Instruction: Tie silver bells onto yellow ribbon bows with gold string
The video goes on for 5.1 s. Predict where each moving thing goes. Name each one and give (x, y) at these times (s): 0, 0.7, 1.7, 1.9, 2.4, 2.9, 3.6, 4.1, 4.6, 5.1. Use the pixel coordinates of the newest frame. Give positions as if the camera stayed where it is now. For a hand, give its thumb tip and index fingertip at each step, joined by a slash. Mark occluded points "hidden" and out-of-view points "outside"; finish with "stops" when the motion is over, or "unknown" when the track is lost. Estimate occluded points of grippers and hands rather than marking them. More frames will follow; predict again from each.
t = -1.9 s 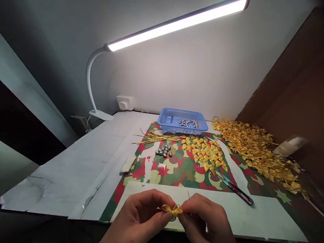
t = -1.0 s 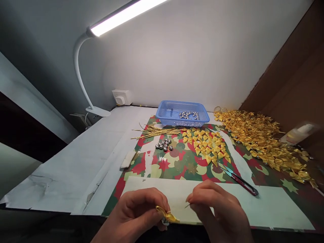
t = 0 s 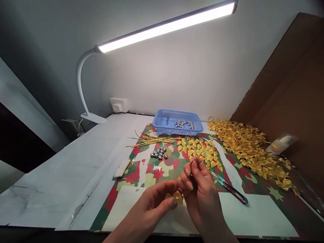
yellow ribbon bow with silver bell: (176, 198) (173, 192) stops
piece of gold string: hidden hidden (158, 126) (159, 205) (182, 204) (173, 200) (168, 207) (171, 205) (171, 214) (170, 212)
left hand: (180, 196)/(185, 191) (166, 170)/(171, 173) (160, 134)/(159, 134) (175, 178)/(174, 187) unknown
right hand: (193, 159)/(193, 166) (195, 178)/(189, 183) (195, 179)/(190, 173) (194, 173)/(182, 172) (184, 176)/(179, 174) (183, 196)/(175, 185) (178, 202)/(168, 194) (179, 206)/(172, 188) (175, 210)/(169, 217) (176, 208)/(176, 217)

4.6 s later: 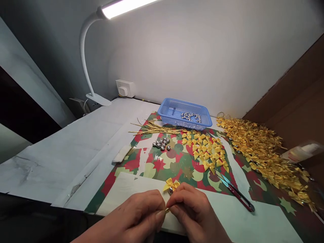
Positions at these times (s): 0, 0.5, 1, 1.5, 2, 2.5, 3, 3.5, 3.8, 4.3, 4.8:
yellow ribbon bow with silver bell: (171, 186) (171, 186) (171, 186) (171, 186) (171, 186) (173, 188) (173, 195) stops
piece of gold string: (167, 210) (166, 207) (170, 200) (168, 203) (174, 201) (176, 198) (175, 199) (175, 202) (174, 204) (174, 209) (174, 209)
left hand: (168, 209)/(154, 235) (165, 210)/(159, 227) (171, 199)/(164, 220) (169, 199)/(160, 222) (166, 179)/(171, 183) (165, 188)/(173, 191) (178, 193)/(182, 197) (179, 187)/(181, 193) (181, 190)/(179, 197) (180, 196)/(182, 199) (178, 196)/(179, 199)
right hand: (172, 206)/(165, 212) (174, 204)/(172, 214) (175, 200)/(168, 205) (173, 202)/(167, 210) (182, 199)/(181, 212) (184, 196)/(180, 207) (185, 194)/(177, 199) (188, 198)/(178, 198) (186, 197)/(177, 199) (186, 197)/(177, 203) (184, 198)/(177, 203)

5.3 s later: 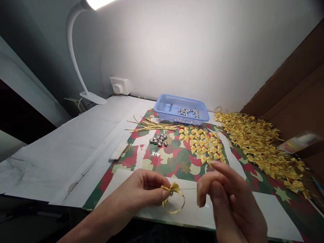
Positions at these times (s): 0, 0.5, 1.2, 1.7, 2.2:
yellow ribbon bow with silver bell: (172, 190) (172, 195) (173, 192) (172, 193) (172, 198)
piece of gold string: (177, 208) (166, 207) (166, 205) (165, 206) (164, 210)
left hand: (175, 191)/(173, 190) (174, 196)/(171, 192) (176, 194)/(171, 192) (174, 196)/(169, 192) (174, 200)/(170, 199)
right hand: (214, 183)/(209, 168) (188, 202)/(178, 207) (189, 199)/(181, 199) (188, 198)/(179, 200) (179, 196)/(172, 202)

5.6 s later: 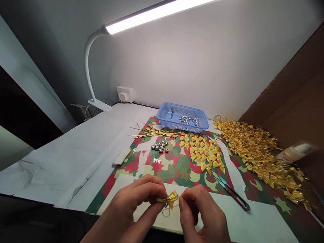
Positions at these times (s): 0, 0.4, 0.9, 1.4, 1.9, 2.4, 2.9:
yellow ribbon bow with silver bell: (171, 199) (167, 210) (168, 201) (170, 204) (170, 208) (170, 210) (170, 211)
piece of gold string: (171, 197) (167, 207) (169, 204) (171, 205) (171, 208) stops
left hand: (161, 199)/(169, 206) (166, 205)/(170, 217) (157, 203)/(166, 206) (163, 208)/(173, 204) (166, 207)/(173, 217) (165, 208)/(167, 226) (163, 206)/(163, 226)
right hand: (184, 198)/(181, 210) (173, 205)/(171, 211) (177, 203)/(176, 213) (179, 203)/(178, 216) (177, 208)/(178, 222) (176, 208)/(175, 219) (176, 209)/(175, 216)

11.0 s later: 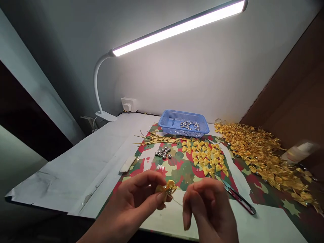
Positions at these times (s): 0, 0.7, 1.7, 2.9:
left hand: (169, 189)/(169, 188) (165, 197)/(171, 193) (161, 192)/(165, 182) (165, 190)/(166, 184)
right hand: (194, 190)/(189, 194) (174, 196)/(166, 198) (170, 192)/(165, 197) (171, 203)/(161, 198)

